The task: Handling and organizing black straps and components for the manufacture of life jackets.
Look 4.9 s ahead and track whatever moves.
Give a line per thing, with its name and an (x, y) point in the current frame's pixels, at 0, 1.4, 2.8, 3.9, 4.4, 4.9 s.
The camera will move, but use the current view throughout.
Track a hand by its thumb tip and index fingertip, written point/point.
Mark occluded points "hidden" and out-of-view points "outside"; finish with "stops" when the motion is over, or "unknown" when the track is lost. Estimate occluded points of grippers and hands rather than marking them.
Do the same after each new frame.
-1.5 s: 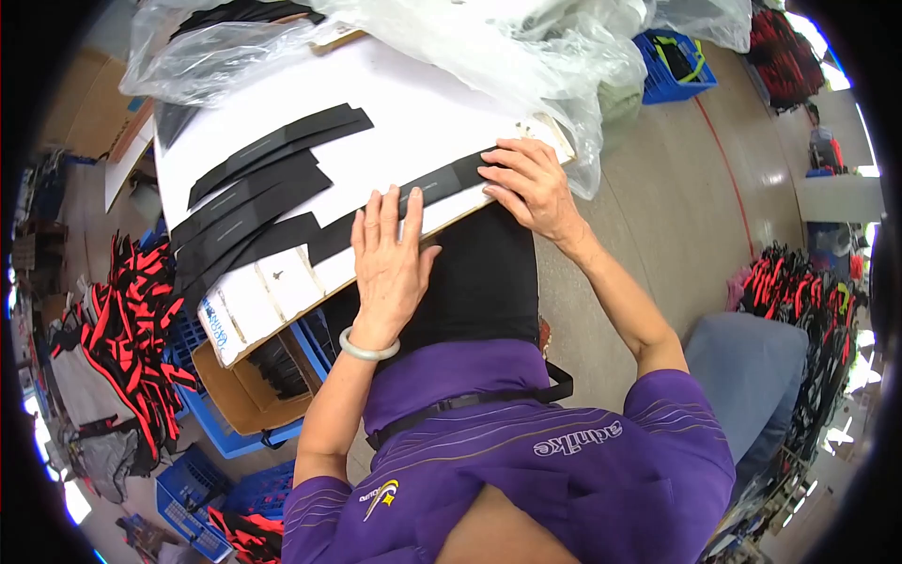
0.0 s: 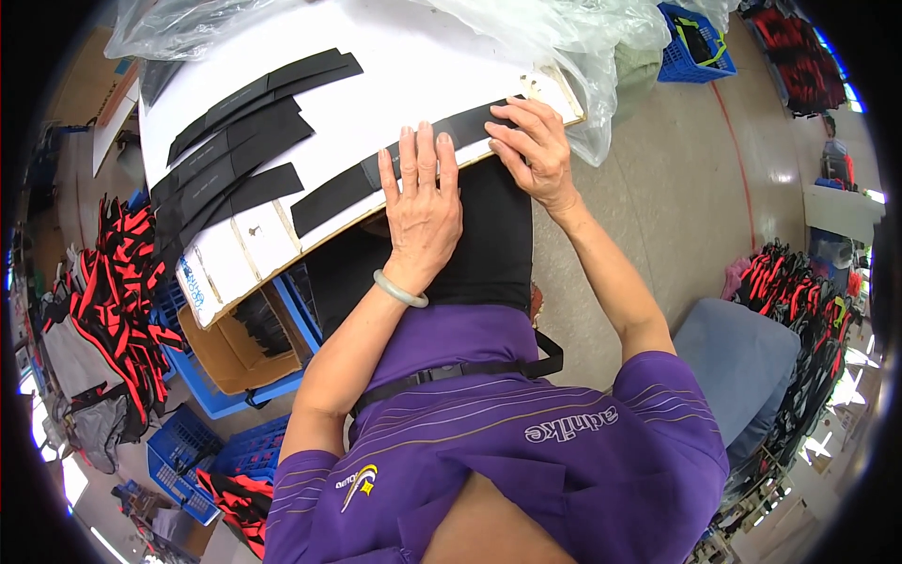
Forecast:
black strap with grey label: (402, 164) (396, 165) (404, 161) (226, 175) (213, 180) (197, 193)
black strap with grey label: (242, 99) (242, 99) (242, 99) (236, 102) (300, 57) (250, 140)
black strap with grey label: (271, 99) (271, 99) (271, 99) (261, 108) (314, 41) (309, 62)
left hand: (450, 184)/(445, 141) (451, 188)/(442, 140) (465, 183)/(457, 141) (257, 192)/(237, 169) (250, 185)/(224, 164) (258, 126)/(276, 100)
right hand: (494, 144)/(493, 131) (483, 134)/(487, 125) (324, 204)/(334, 184) (251, 96)/(252, 77) (332, 48)/(337, 32) (343, 111)/(362, 86)

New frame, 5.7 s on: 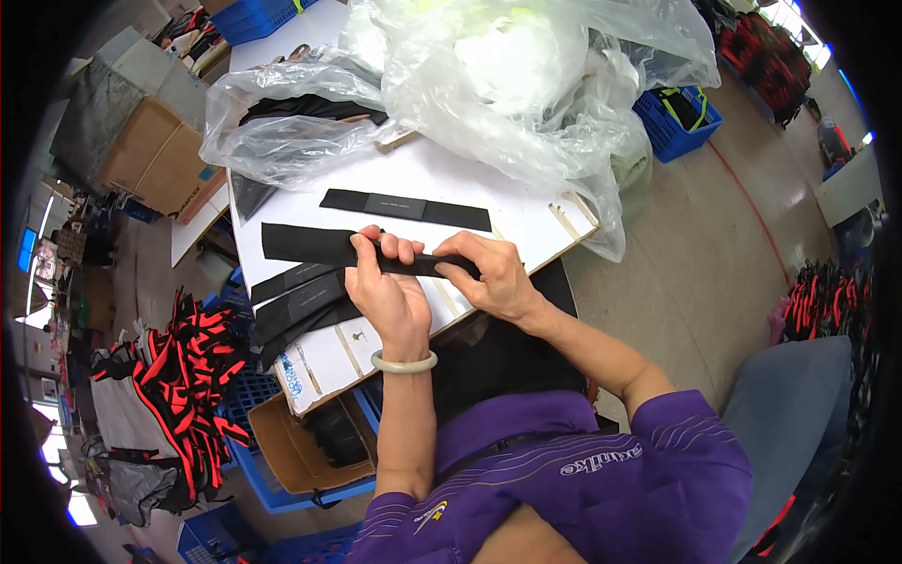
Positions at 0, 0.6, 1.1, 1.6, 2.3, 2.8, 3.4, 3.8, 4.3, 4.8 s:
black strap with grey label: (378, 252) (408, 258) (453, 267) (418, 246) (374, 287) (369, 289) stops
translucent white insert strip: hidden hidden (479, 89) (443, 220) (413, 280) (428, 308) (436, 303) (418, 304) hidden hidden
left hand: (351, 236)/(374, 230) (376, 229)/(405, 251) (471, 254)/(473, 271) (443, 226)/(445, 213) (417, 266)/(422, 266) (312, 262)/(348, 268) (313, 274)/(352, 270) (321, 265)/(356, 273) (320, 266)/(356, 273) (324, 270)/(366, 281)
right hand: (440, 275)/(444, 251) (471, 207)/(476, 205) (483, 92)/(482, 91) (488, 236)/(484, 222) (438, 289)/(445, 272) (442, 310)/(448, 300) (435, 315)/(441, 294) (433, 317)/(438, 303) (431, 335)/(412, 307) (442, 341)/(428, 313)

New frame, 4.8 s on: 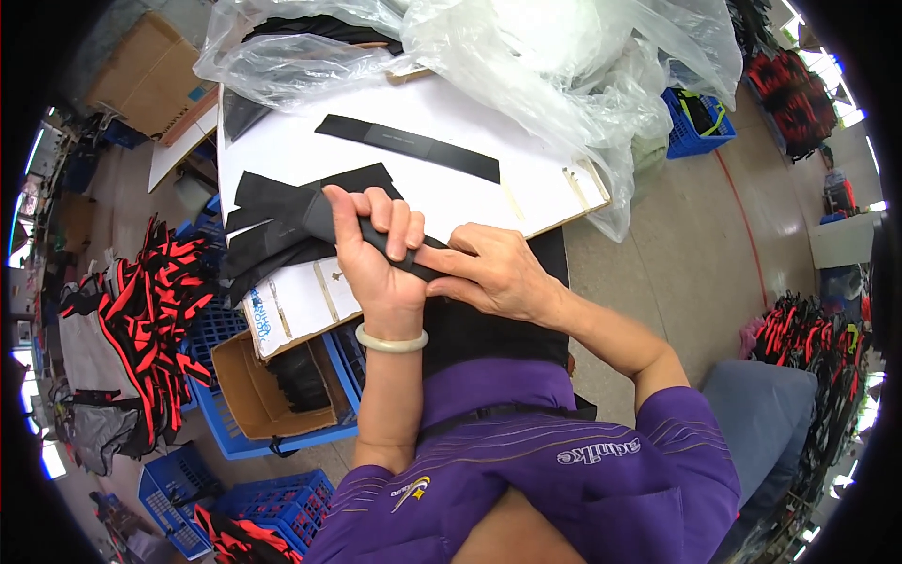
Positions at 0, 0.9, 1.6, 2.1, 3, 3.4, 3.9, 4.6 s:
black strap with grey label: (359, 230) (418, 200) (480, 223) stops
left hand: (314, 195)/(362, 213) (427, 201)/(440, 200) (499, 268)/(504, 217) (497, 266)/(503, 219) (511, 256)/(513, 216) unknown
right hand: (435, 292)/(424, 259) (502, 206)/(508, 189) (526, 234)/(524, 209) (529, 238)/(529, 213) (529, 236)/(529, 213) (529, 236)/(529, 213) (537, 226)/(538, 206) (545, 205)/(555, 185)

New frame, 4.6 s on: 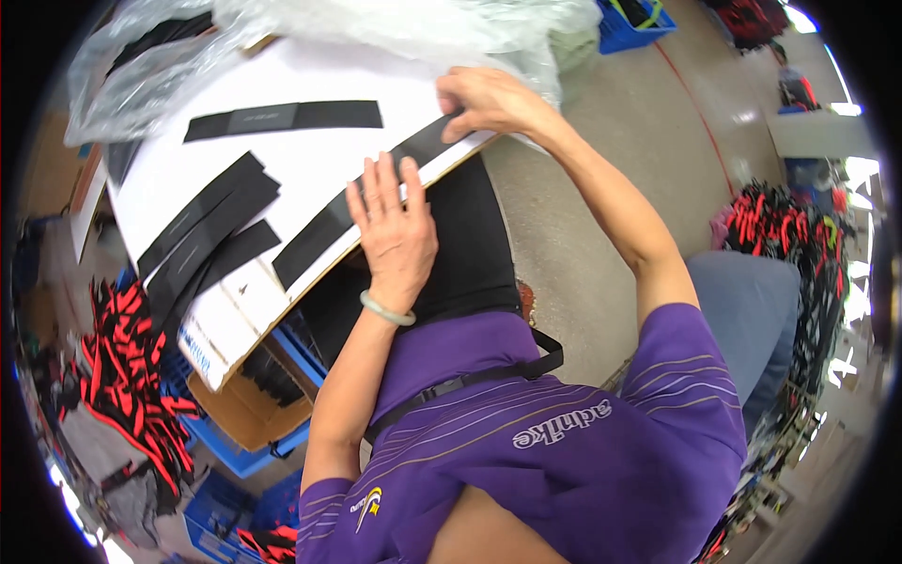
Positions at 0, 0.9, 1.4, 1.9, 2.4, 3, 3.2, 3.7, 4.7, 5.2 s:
black strap with grey label: (369, 188) (365, 186) (380, 189) (205, 236) (201, 249) (189, 267) stops
black strap with grey label: (268, 117) (268, 117) (268, 117) (268, 117) (247, 113) (251, 208) (272, 215) (249, 200) (298, 185) (276, 168)
translucent white insert strip: hidden hidden hidden hidden hidden hidden hidden hidden outside (298, 119)
left hand: (421, 208)/(408, 163) (401, 213)/(400, 165) (410, 206)/(412, 171) (185, 253)/(181, 238) (212, 246)/(197, 232) (234, 191)/(248, 180) (235, 186)/(263, 172) (212, 172)/(240, 166) (311, 154)/(324, 179) (307, 134)/(313, 127)
right hand: (451, 135)/(459, 109) (454, 125)/(473, 103) (456, 108)/(475, 103) (431, 89)/(445, 94) (281, 120)/(291, 112) (314, 225)/(338, 220) (324, 227)/(345, 223) (318, 213)/(315, 193) outside (356, 115)/(356, 102)

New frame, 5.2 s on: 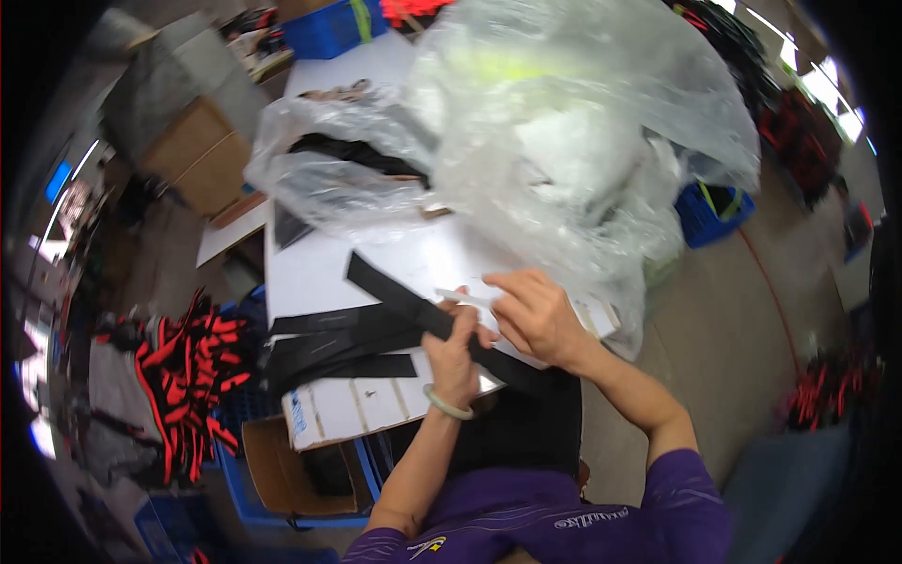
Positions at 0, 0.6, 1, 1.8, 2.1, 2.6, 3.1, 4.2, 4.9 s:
black strap with grey label: (440, 324) (389, 345) (406, 351) (358, 366) (378, 382) (374, 385) (370, 382) (383, 379) (384, 379)
translucent white insert strip: (468, 299) (413, 344) (432, 355) (442, 408) (435, 398) (446, 400) (440, 402) hidden hidden
left hand: (468, 310)/(471, 304) (432, 342)/(436, 340) (449, 351)/(454, 353) (313, 331)/(341, 350) (325, 344)/(360, 361) (339, 354)/(375, 374) (331, 351)/(365, 367) (352, 345)/(377, 366) (366, 368)/(406, 384)
right hand: (506, 310)/(509, 303) (448, 367)/(451, 355) (453, 369)/(460, 355) (461, 423)/(473, 407) (444, 413)/(460, 399) (441, 400)/(464, 395) (445, 420)/(454, 398) (440, 438)/(428, 400) (449, 434)/(444, 410)

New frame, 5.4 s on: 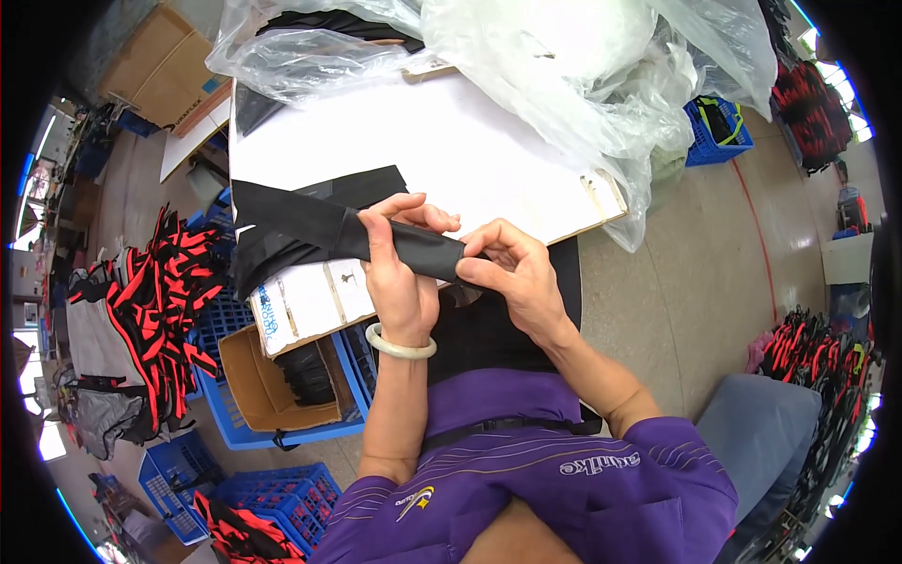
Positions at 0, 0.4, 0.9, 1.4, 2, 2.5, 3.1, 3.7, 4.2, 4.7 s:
black strap with grey label: (388, 241) (394, 236) (445, 176) (487, 229) (487, 239) stops
left hand: (354, 221)/(417, 199) (378, 217)/(431, 187) (402, 216)/(436, 218) (505, 276)/(506, 229) (512, 270)/(520, 233) stops
right hand: (465, 269)/(469, 257) (458, 275)/(459, 271) (515, 205)/(520, 194) (546, 243)/(547, 213) (546, 246)/(543, 220) stops

